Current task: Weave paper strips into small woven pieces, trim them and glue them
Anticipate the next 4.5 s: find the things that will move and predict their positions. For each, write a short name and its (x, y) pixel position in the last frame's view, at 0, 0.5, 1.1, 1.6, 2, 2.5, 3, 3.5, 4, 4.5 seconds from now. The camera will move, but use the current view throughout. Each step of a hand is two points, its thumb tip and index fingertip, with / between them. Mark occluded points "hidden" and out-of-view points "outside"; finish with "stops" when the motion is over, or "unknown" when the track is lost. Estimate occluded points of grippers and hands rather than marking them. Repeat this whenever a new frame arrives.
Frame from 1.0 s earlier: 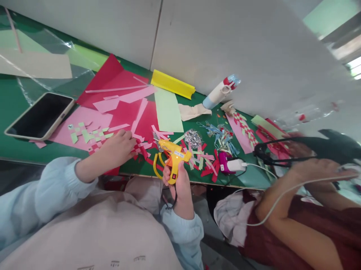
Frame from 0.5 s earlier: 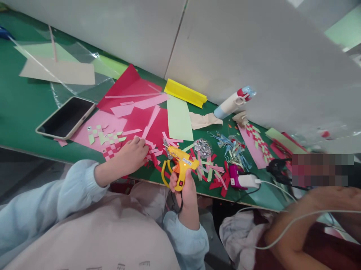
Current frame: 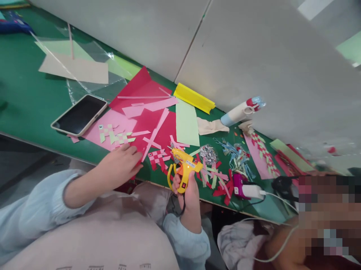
yellow hot glue gun: (186, 165) (178, 159) (174, 157) (177, 158) (179, 158) (179, 157) (172, 154) (158, 148) (157, 145) (151, 144)
red and pink woven paper fish: (121, 152) (121, 152) (120, 159) (126, 166) (132, 164) (136, 161) stops
left hand: (139, 163)/(138, 161) (119, 157)/(121, 147) (117, 157)/(118, 155) (124, 161)/(124, 163) (130, 159)/(129, 161) (128, 144)/(127, 144) (131, 140)/(128, 139) (126, 138)/(123, 141) (125, 136)/(121, 141) (125, 136)/(121, 141)
right hand: (194, 169)/(179, 174) (184, 162)/(172, 170) (179, 161)/(170, 169) (328, 155)/(300, 172) (292, 146)/(273, 155) (275, 148)/(266, 158) unknown

